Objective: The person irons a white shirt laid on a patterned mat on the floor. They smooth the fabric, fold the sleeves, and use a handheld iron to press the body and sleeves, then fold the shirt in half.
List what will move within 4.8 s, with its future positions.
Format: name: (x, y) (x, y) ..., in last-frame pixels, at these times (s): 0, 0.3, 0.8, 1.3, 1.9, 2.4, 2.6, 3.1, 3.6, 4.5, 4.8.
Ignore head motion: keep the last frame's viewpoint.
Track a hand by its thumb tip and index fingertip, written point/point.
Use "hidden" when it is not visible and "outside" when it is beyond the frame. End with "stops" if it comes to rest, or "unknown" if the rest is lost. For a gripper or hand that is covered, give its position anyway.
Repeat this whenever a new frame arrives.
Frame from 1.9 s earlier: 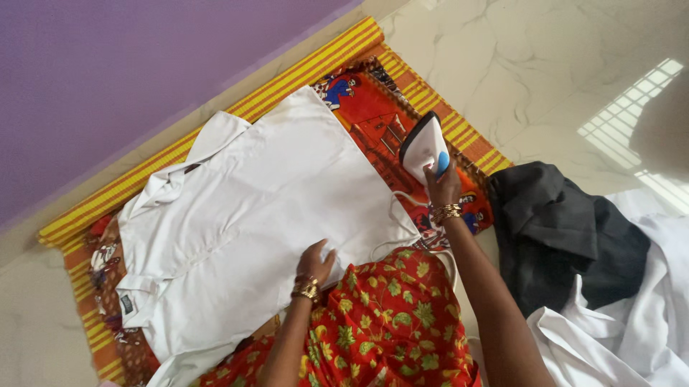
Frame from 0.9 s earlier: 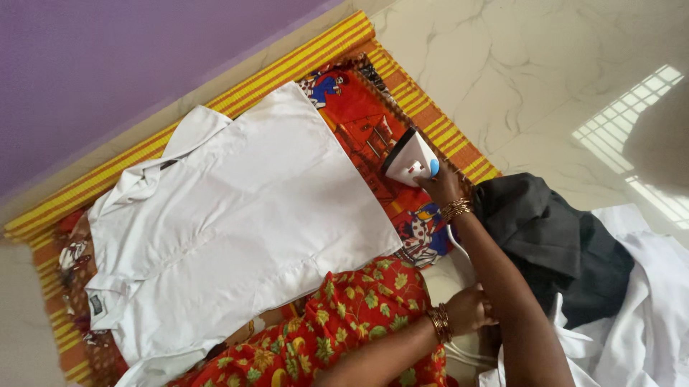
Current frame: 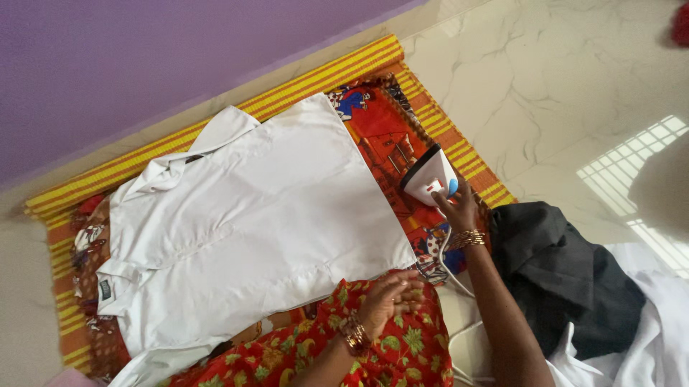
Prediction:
white long-sleeved shirt: (256, 220) (256, 220) (256, 220) (256, 217) (259, 217) (256, 218) (252, 218) (244, 207) (243, 216) (246, 209) (252, 203)
left hand: (405, 281)/(417, 276) (305, 272)/(308, 262) (189, 362)/(174, 336) (158, 347)/(159, 344) (161, 358)/(158, 367) (164, 355)/(148, 361) (141, 338)/(140, 344) (121, 317)/(126, 319) (124, 306)/(127, 311) (165, 355)/(141, 350) outside
right hand: (434, 195)/(452, 177) (440, 209)/(467, 195) (402, 246)/(407, 241) (393, 238)/(414, 229) (396, 242)/(416, 231) (405, 229)/(412, 217) (395, 224)/(391, 216) (385, 200)/(381, 195) (380, 190)/(377, 188) (368, 223)/(363, 219) (370, 237)/(365, 232)

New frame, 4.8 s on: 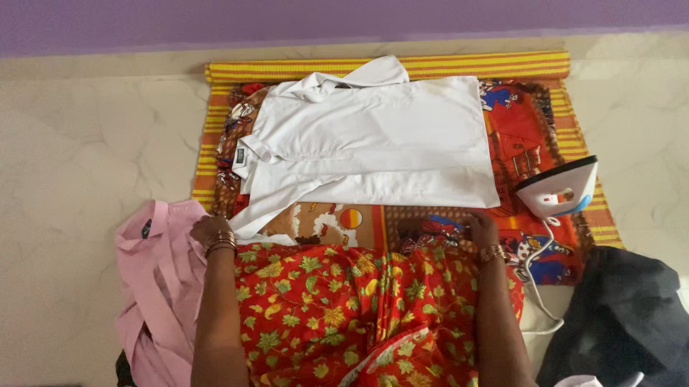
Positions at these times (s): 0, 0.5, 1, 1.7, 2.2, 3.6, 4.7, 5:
white long-sleeved shirt: (364, 143) (368, 144) (368, 144) (367, 149) (365, 150) (347, 144) stops
left hand: (216, 221)/(215, 223) (231, 228)/(227, 229) (301, 180)/(309, 166) (300, 196)/(302, 188) (274, 184)/(272, 174) (258, 166)/(263, 183) (274, 156)/(275, 158) (265, 153)/(264, 155)
right hand: (468, 211)/(463, 207) (465, 217)/(462, 213) (461, 216)/(458, 212) (448, 211)/(449, 207) (421, 173)/(415, 156) (487, 141)/(478, 133) (467, 121)/(467, 114) (464, 110)/(470, 97)

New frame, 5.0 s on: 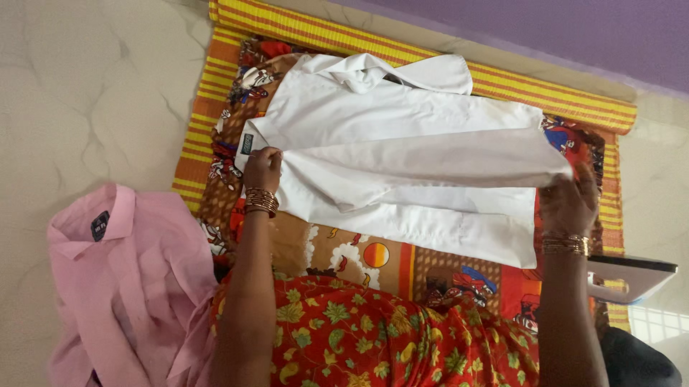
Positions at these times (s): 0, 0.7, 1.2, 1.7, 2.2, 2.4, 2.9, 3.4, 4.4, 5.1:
white and blue electric iron: (624, 279) (624, 279) (624, 279) (624, 279) (624, 279) (624, 279) (624, 279) (624, 279) (624, 279) (516, 248)
left hand: (280, 148)/(278, 150) (281, 180)/(281, 179) (294, 176)/(294, 169) (345, 215)/(352, 210) (348, 199)/(345, 181) (339, 190)/(329, 169) (271, 182)/(270, 179) (274, 200)/(273, 204) (284, 197)/(276, 192) (330, 212)/(326, 196)
right hand: (561, 178)/(572, 163) (508, 218)/(506, 213) (475, 219)/(492, 216) (502, 149)/(510, 120) (560, 215)/(574, 181) (540, 235)/(550, 209) (499, 259)/(508, 240) (506, 253)/(517, 235) (600, 310)/(636, 332) (519, 249)/(538, 245)

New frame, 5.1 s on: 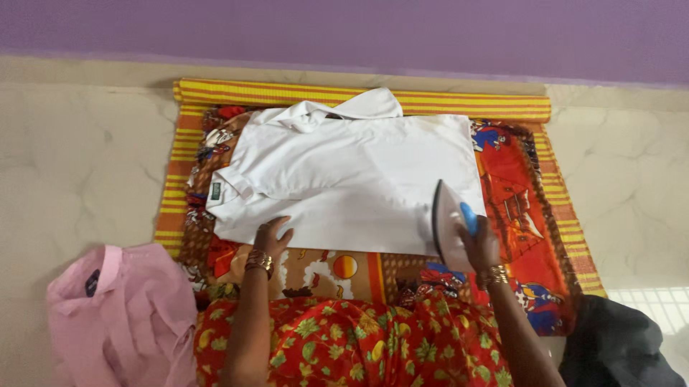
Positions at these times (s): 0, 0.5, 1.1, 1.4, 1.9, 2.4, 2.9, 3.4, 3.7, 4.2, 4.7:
white and blue electric iron: (454, 226) (321, 229) (324, 227) (335, 219) (360, 217) (367, 232) (408, 236) (446, 238) (471, 262) (503, 261) (506, 258)
left hand: (293, 230)/(288, 217) (284, 205)/(287, 201) (293, 223)/(293, 206) (295, 227)/(295, 207) (297, 228)/(293, 209) (329, 231)/(323, 207) (330, 234)/(318, 206) unknown
right hand: (458, 226)/(474, 220) (318, 222)/(328, 209) (318, 218)/(332, 208) (328, 208)/(343, 200) (357, 206)/(371, 201) (361, 223)/(376, 218) (407, 226)/(423, 221) (451, 225)/(466, 225) (474, 252)/(491, 254) (506, 254)/(526, 255) (512, 252)/(530, 249)

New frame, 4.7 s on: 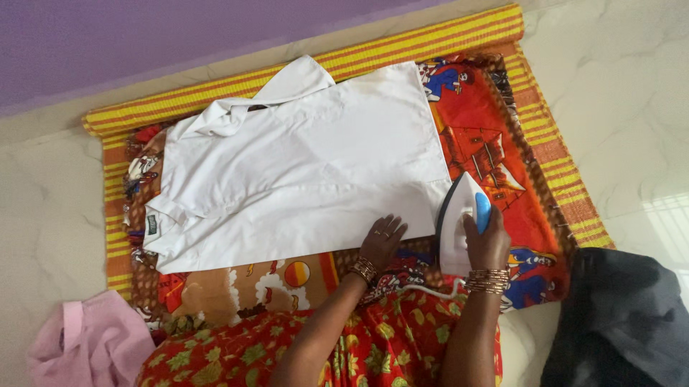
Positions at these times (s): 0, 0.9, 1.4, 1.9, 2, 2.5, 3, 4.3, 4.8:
white and blue electric iron: (466, 223) (333, 228) (286, 230) (281, 231) (276, 234) (278, 235) (349, 217) (438, 217) (459, 212)
left hand: (398, 241)/(404, 225) (249, 225)/(243, 212) (242, 201)/(241, 202) (226, 217)/(220, 222) (222, 228)/(215, 232) (224, 233)/(214, 238) (262, 225)/(254, 212) (289, 235)/(263, 211) (287, 235)/(262, 211)
right hand: (465, 217)/(490, 206) (332, 236)/(327, 218) (291, 235)/(281, 220) (277, 237)/(268, 223) (270, 236)/(260, 226) (274, 236)/(268, 220) (344, 217)/(344, 196) (438, 216)/(451, 200) (462, 206)/(479, 193)

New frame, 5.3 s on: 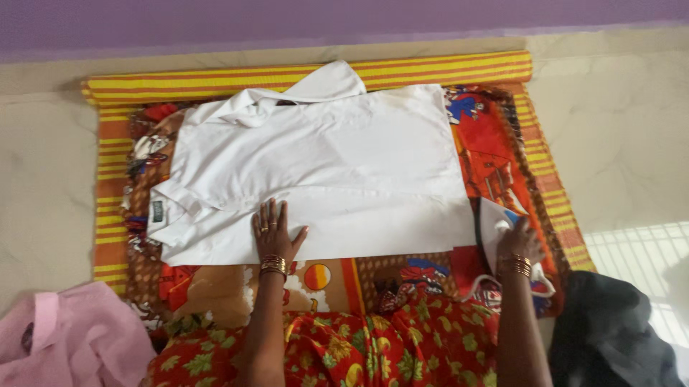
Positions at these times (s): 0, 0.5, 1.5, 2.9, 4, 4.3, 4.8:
white and blue electric iron: (503, 233) (512, 235) (543, 188) (535, 204) (530, 195) (529, 199) (540, 211)
left hand: (306, 227)/(282, 200) (226, 159)/(210, 145) (221, 166)/(202, 137) (577, 362)/(572, 355) (391, 243)/(393, 244) (334, 234)/(338, 232) (301, 237)/(307, 233)
right hand: (504, 230)/(525, 219) (467, 191)/(482, 169) (555, 196)/(577, 194) (536, 224)/(553, 214) (526, 213)/(544, 211) (529, 218)/(548, 213) (538, 227)/(561, 221)

